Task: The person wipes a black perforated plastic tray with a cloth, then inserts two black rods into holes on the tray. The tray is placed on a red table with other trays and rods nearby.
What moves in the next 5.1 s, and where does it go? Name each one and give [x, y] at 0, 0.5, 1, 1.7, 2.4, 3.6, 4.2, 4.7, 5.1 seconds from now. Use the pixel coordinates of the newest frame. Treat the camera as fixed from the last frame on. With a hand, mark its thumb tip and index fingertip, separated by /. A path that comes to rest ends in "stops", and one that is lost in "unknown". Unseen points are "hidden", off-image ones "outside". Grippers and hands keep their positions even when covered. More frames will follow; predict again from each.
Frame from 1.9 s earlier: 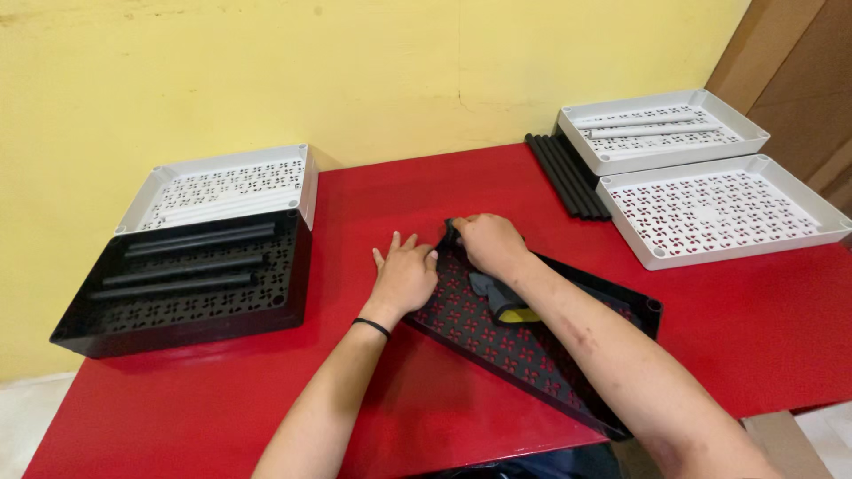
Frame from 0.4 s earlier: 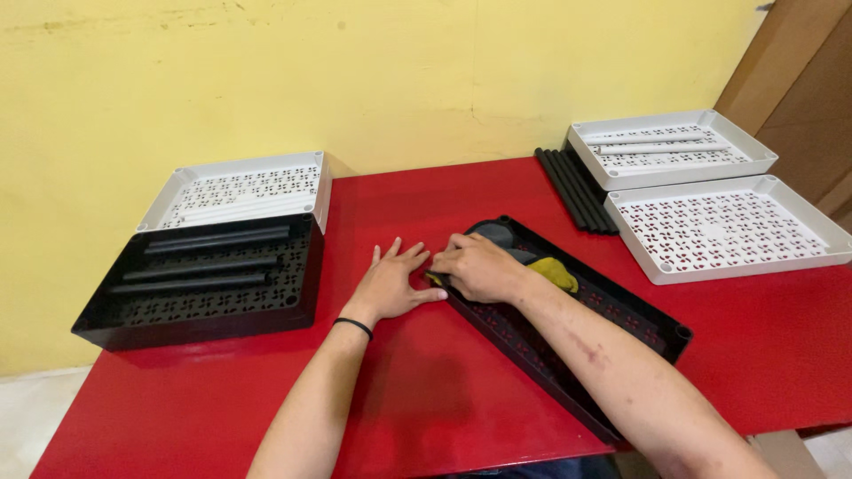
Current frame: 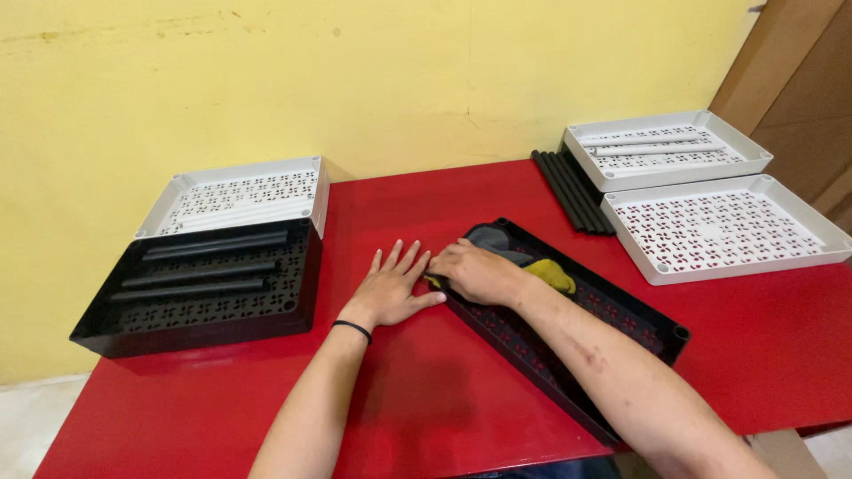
black perforated plastic tray: [559, 319] [557, 323] [552, 325] [549, 326] [557, 327] [484, 308] [461, 302] [445, 323] [464, 336]
grey and yellow cloth: [514, 261] [505, 276] [499, 272] [484, 283] [506, 287] [507, 264] [515, 280] [492, 261] [476, 237]
left hand: [443, 300]/[427, 252] [445, 302]/[429, 258] [442, 294]/[418, 285] [428, 288]/[419, 287] [458, 275]/[454, 244] [396, 262]/[389, 258] [377, 254]/[376, 239] [406, 293]/[389, 269] [426, 284]/[436, 251]
right hand: [446, 286]/[429, 272] [454, 260]/[446, 251] [456, 280]/[436, 274] [455, 270]/[442, 267] [502, 250]/[505, 252] [437, 255]/[437, 256] [492, 246]/[491, 243] [484, 247]/[485, 247] [478, 222]/[474, 211]

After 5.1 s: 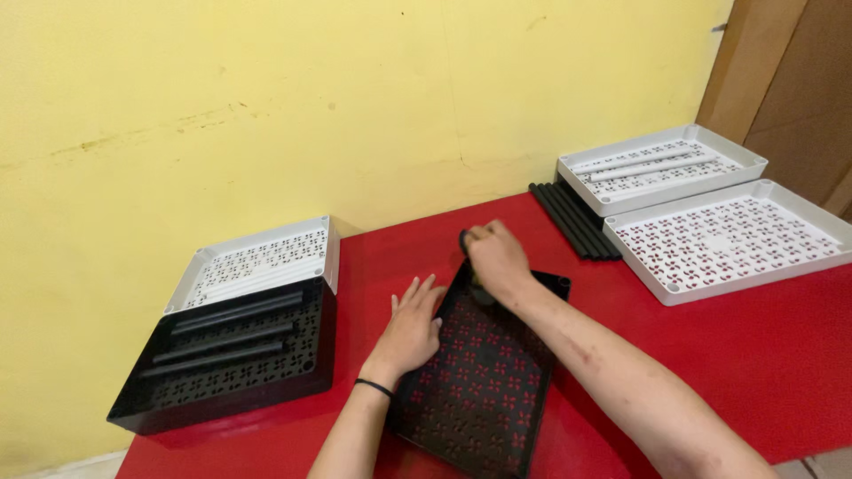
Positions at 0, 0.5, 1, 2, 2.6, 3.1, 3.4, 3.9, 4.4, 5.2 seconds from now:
black perforated plastic tray: [479, 370] [516, 388] [455, 394] [466, 255] [482, 247] [453, 241] [456, 239] [459, 233] stops
grey and yellow cloth: [479, 270] [536, 272] [501, 282] [498, 175] [533, 191] [542, 242] [518, 230] [525, 222] [524, 233] [507, 225]
left hand: [435, 322]/[441, 289] [458, 321]/[450, 325] [415, 300]/[415, 277] [407, 201]/[373, 172] [422, 231]/[395, 191] [411, 241]/[382, 197] [413, 236]/[387, 200] [412, 234]/[387, 202] stops
right hand: [479, 255]/[474, 245] [492, 280]/[476, 266] [490, 290]/[484, 289] [447, 206]/[416, 173] [463, 212]/[443, 177] [502, 181]/[493, 164] [467, 216]/[455, 197] [489, 192]/[477, 179] [491, 191]/[480, 179] [452, 224]/[437, 204]

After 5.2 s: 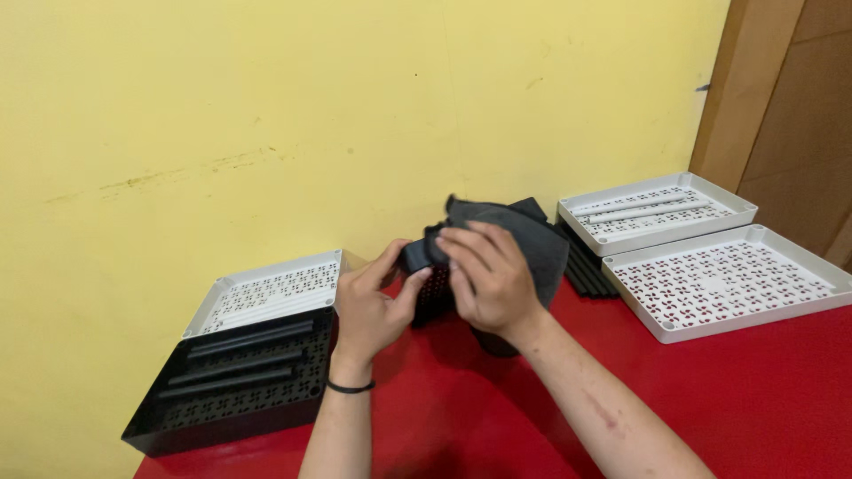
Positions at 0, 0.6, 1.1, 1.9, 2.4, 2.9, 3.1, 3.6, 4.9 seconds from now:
black perforated plastic tray: [469, 266] [447, 264] [452, 294] [450, 292] [480, 283] [484, 282] [490, 287] [487, 291] [481, 294]
grey and yellow cloth: [509, 263] [522, 292] [483, 323] [466, 323] [470, 314] [474, 311] [460, 316] [458, 319] [494, 307]
left hand: [424, 271]/[404, 241] [394, 270]/[385, 249] [405, 288]/[402, 249] [418, 288]/[388, 272] [412, 311]/[403, 300] [418, 315]/[399, 306] [414, 314]/[399, 304] [408, 312]/[398, 301] [395, 298]/[403, 280]
right hand: [457, 262]/[444, 242] [515, 211]/[512, 182] [444, 275]/[438, 244] [452, 268]/[430, 240] [441, 288]/[429, 268] [433, 282]/[430, 266] [419, 308]/[409, 294] [418, 307]/[408, 295] [449, 274]/[450, 263]

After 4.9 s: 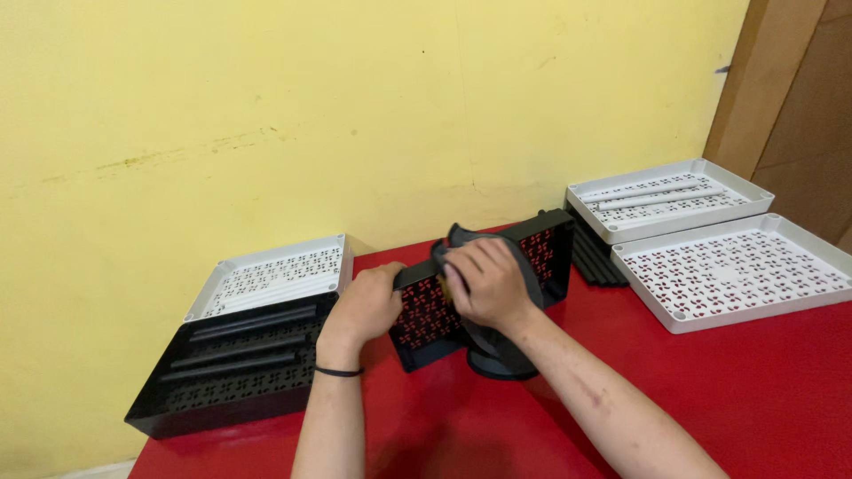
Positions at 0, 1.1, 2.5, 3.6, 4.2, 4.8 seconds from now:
black perforated plastic tray: [482, 287] [487, 290] [480, 296] [460, 259] [490, 265] [478, 268]
grey and yellow cloth: [495, 301] [481, 307] [485, 299] [544, 266] [574, 243] [535, 278]
left hand: [395, 291]/[404, 273] [400, 303]/[400, 291] [415, 297]/[413, 284] [399, 266]/[388, 260] [458, 277]/[438, 243] [438, 269]/[421, 232]
right hand: [450, 267]/[451, 256] [411, 323]/[419, 279] [435, 295]/[429, 281] [551, 194]/[554, 184] [499, 231]/[476, 221] [491, 256]/[472, 220]

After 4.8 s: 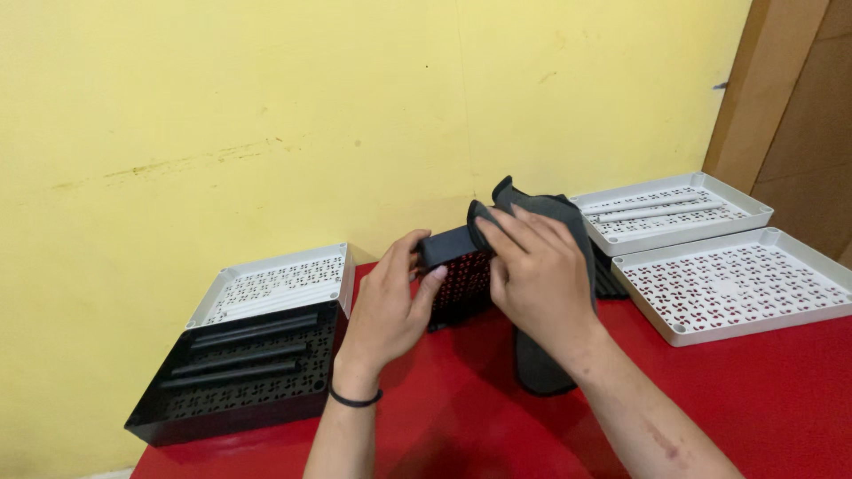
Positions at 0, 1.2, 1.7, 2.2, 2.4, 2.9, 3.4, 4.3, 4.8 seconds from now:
black perforated plastic tray: [486, 269] [493, 257] [468, 253] [458, 291] [445, 294] [469, 286] [470, 286] [470, 295] [465, 299]
grey and yellow cloth: [543, 279] [532, 263] [519, 267] [455, 317] [472, 319] [451, 317] [482, 308] [430, 304] [490, 305]
left hand: [445, 269]/[429, 232] [436, 274]/[428, 237] [397, 273]/[393, 243] [417, 303]/[425, 246] [423, 291]/[403, 251] [408, 314]/[401, 293] [408, 324]/[399, 305] [395, 305]/[393, 290] [404, 306]/[394, 288]
right hand: [498, 257]/[480, 221] [474, 290]/[451, 244] [521, 226]/[527, 178] [462, 292]/[435, 267] [470, 269]/[456, 226] [440, 313]/[406, 283] [473, 275]/[460, 252] [426, 321]/[411, 299] [475, 280]/[464, 256]

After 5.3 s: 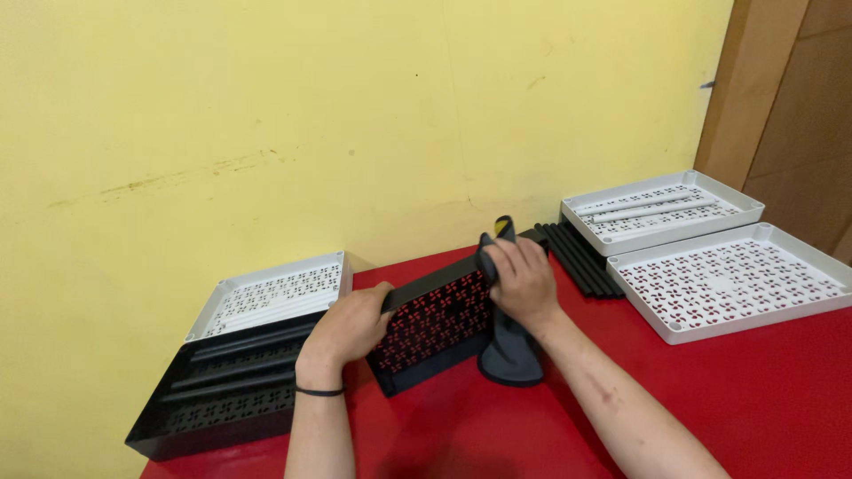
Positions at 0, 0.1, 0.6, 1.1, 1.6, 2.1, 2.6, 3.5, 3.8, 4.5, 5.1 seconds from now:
black perforated plastic tray: [453, 314] [449, 311] [456, 305] [463, 298] [452, 310] [463, 301] [463, 298] [463, 292] [467, 293] [455, 295] [462, 298]
grey and yellow cloth: [509, 309] [521, 298] [491, 306] [542, 284] [503, 301] [511, 284] [510, 292] [495, 307] [488, 302] [503, 301] [473, 342]
left hand: [391, 310]/[385, 303] [390, 310]/[384, 300] [415, 288]/[409, 280] [438, 283]/[411, 281] [440, 289]/[412, 284] [418, 299]/[396, 292] [402, 322]/[381, 295] [382, 324]/[371, 290] [393, 329]/[376, 295] [368, 330]/[381, 307] [396, 354]/[412, 302]
right hand: [500, 268]/[490, 245] [518, 259]/[509, 234] [443, 303]/[428, 280] [522, 247]/[516, 218] [493, 263]/[482, 240] [450, 293]/[435, 261] [482, 271]/[472, 242] [477, 275]/[466, 244] [440, 311]/[430, 268] [494, 250]/[508, 258] [428, 319]/[432, 300]

